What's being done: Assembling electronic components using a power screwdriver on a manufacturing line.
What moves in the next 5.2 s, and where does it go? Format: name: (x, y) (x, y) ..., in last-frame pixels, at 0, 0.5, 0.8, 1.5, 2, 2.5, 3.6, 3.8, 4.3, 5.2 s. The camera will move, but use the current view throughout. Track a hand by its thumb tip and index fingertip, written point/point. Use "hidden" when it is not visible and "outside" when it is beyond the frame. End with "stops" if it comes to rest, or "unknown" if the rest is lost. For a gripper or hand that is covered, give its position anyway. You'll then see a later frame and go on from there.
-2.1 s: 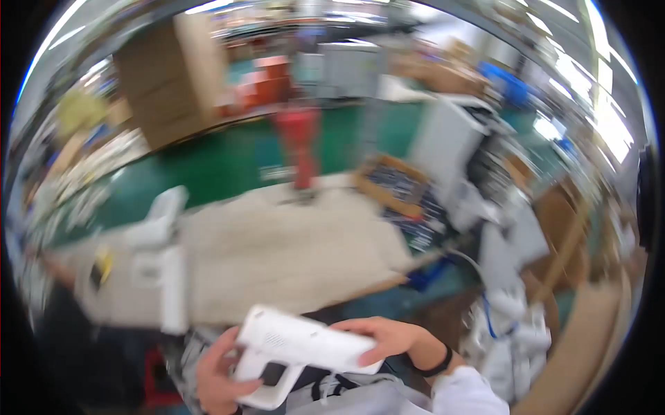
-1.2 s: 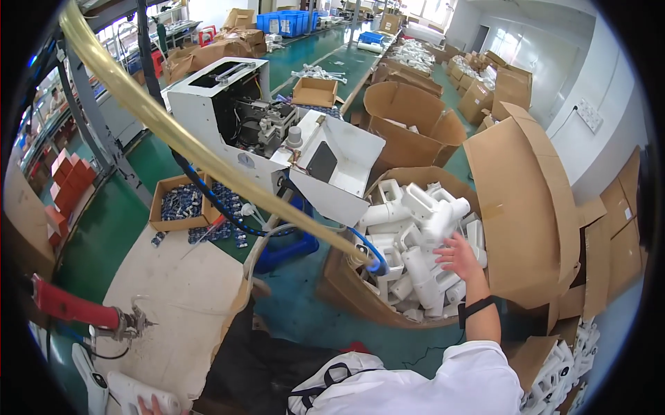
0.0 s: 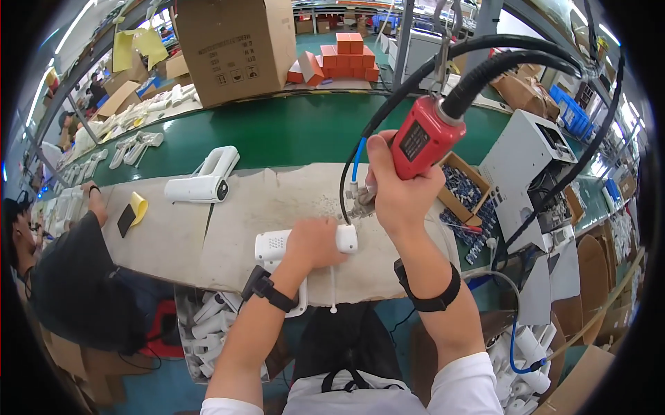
red power screwdriver: (414, 150) (368, 160) (402, 153) (390, 165) (361, 135) (365, 144) (348, 131) (336, 135) (351, 137) (377, 146)
white plastic gun-shaped housing: (299, 251) (299, 251) (298, 251) (299, 252) (327, 248) (334, 246) (355, 242) stops
left hand: (343, 258)/(328, 234) (345, 256)/(328, 241) (348, 251)/(330, 233) (302, 274)/(286, 234) (339, 270)/(314, 232) (340, 260)/(315, 236) (347, 256)/(315, 227) (347, 257)/(317, 226) (344, 248)/(310, 223) (348, 256)/(310, 221)
right hand: (373, 141)/(381, 136) (339, 153)/(345, 160) (359, 146)/(364, 154) (355, 158)/(359, 165) (325, 134)/(330, 146) (329, 142)/(335, 151) (315, 133)/(321, 146) (305, 138)/(312, 151) (308, 141)/(313, 154) (333, 145)/(338, 151)

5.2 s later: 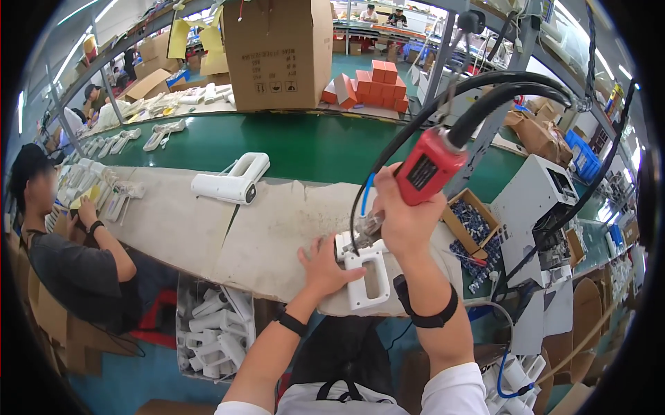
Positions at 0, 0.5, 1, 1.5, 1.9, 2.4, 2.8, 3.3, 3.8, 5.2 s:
red power screwdriver: (421, 176) (372, 195) (457, 201) (415, 203) (418, 198) (380, 208) (484, 211) (484, 211) (484, 211) (461, 194)
white plastic gun-shaped housing: (369, 257) (370, 253) (357, 220) (356, 224) (352, 225) (352, 227) (295, 255) (421, 382) (533, 411) hidden
left hand: (363, 272)/(332, 235) (362, 274)/(330, 236) (356, 249)/(328, 216) (356, 250)/(330, 218) (354, 254)/(331, 218) (347, 249)/(330, 219) (261, 283)/(242, 250) (348, 357)/(356, 309) (323, 308)/(328, 282) (258, 202)/(257, 191)
right hand: (381, 169)/(383, 175) (346, 193)/(349, 204) (418, 190)/(423, 194) (386, 197)/(389, 205) (378, 193)/(380, 201) (350, 206)/(355, 210) (411, 278)/(448, 247) (454, 413)/(452, 385) outside (435, 189)/(444, 183)

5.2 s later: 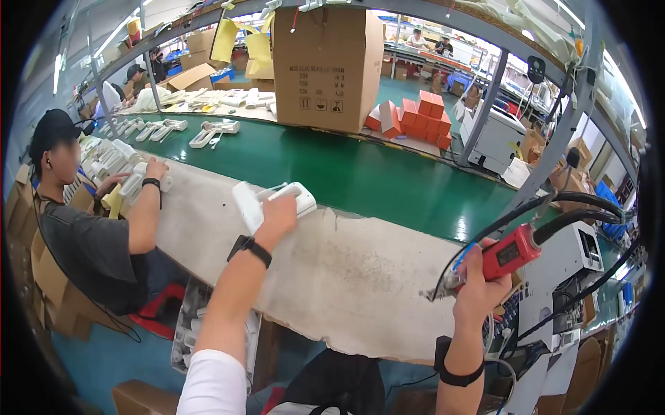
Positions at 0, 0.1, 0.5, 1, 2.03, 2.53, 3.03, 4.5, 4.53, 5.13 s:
red power screwdriver: (500, 259) (509, 272) (527, 298) (519, 264) (509, 255) (467, 257) (472, 228) (460, 224) (454, 220) (414, 222)
white plastic gun-shaped housing: (263, 206) (285, 214) (352, 286) (355, 292) (355, 294) (356, 297) (379, 303) (394, 300) stops
left hand: (288, 222)/(289, 211) (302, 236)/(304, 226) (318, 329)/(349, 312) (391, 310)/(384, 286) (398, 310)/(386, 287) (366, 314)/(366, 269) (385, 327)/(375, 285) (380, 315)/(361, 276) (381, 315)/(361, 275) (384, 312)/(365, 279)
right hand: (473, 247)/(483, 242) (485, 258)/(493, 253) (494, 284)/(501, 279) (487, 247)/(487, 249) (473, 240)/(472, 244) (443, 248)/(441, 256) (438, 218)/(436, 225) (429, 212)/(427, 220) (424, 210)/(422, 219) (392, 212)/(394, 215)

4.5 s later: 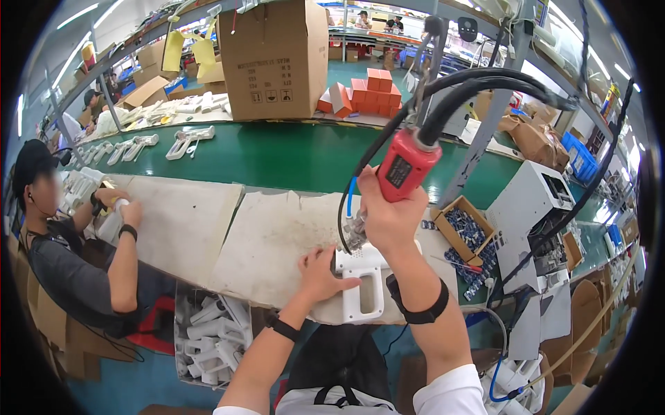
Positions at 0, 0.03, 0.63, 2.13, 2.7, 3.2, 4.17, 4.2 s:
red power screwdriver: (400, 174) (395, 172) (362, 183) (381, 200) (442, 207) (441, 206) (451, 208) (451, 208)
white plastic gun-shaped housing: (368, 267) (368, 266) (371, 265) (372, 256) (357, 231) (356, 232) (322, 272) (329, 284)
left hand: (357, 283)/(331, 249) (358, 283)/(332, 248) (360, 279)/(336, 251) (366, 282)/(335, 244) (355, 257)/(326, 224) (355, 256)/(330, 224) (270, 293)/(248, 253) (259, 303)/(239, 259)
right hand: (369, 169)/(370, 177) (365, 168)/(366, 178) (340, 178)/(343, 181) (357, 198)/(361, 207) (405, 201)/(406, 207) (391, 204)/(394, 204) (415, 259)/(465, 222) (411, 282)/(460, 245)

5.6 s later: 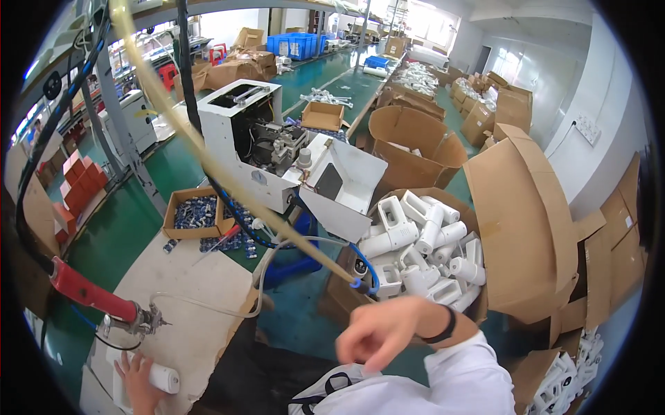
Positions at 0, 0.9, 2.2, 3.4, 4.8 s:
red power screwdriver: (96, 294) (90, 261) (106, 268) (90, 288) (83, 266)
white plastic gun-shaped housing: (139, 375) (169, 360) (169, 358) (184, 345) (179, 333)
left hand: (161, 388)/(139, 355) (182, 335)/(163, 334) (184, 331)/(166, 327) (192, 355)/(162, 344) (182, 349)/(155, 341)
right hand: (371, 375)/(353, 367) (84, 285)/(80, 266) (94, 289)/(101, 286) (79, 303)/(88, 305) (70, 293)/(77, 293)

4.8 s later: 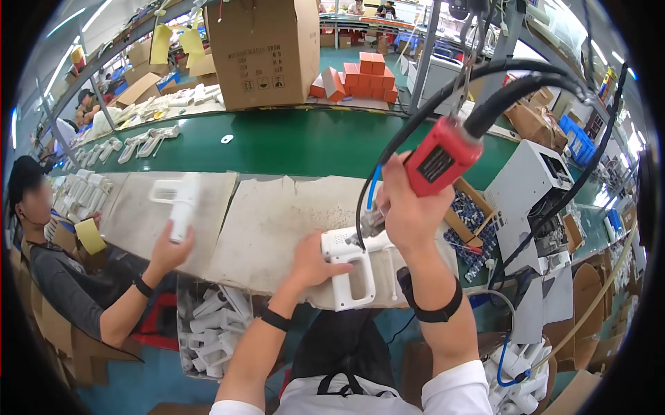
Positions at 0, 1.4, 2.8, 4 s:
red power screwdriver: (432, 166) (354, 183) (444, 193) (379, 206)
white plastic gun-shaped housing: (353, 254) (367, 245) (358, 221) (342, 226)
left hand: (352, 269)/(332, 238) (359, 270)/(335, 238) (355, 247)/(326, 211) (339, 239)/(322, 210)
right hand: (385, 159)/(387, 166) (325, 181)/(330, 186) (407, 188)/(411, 194) (343, 202)/(346, 209)

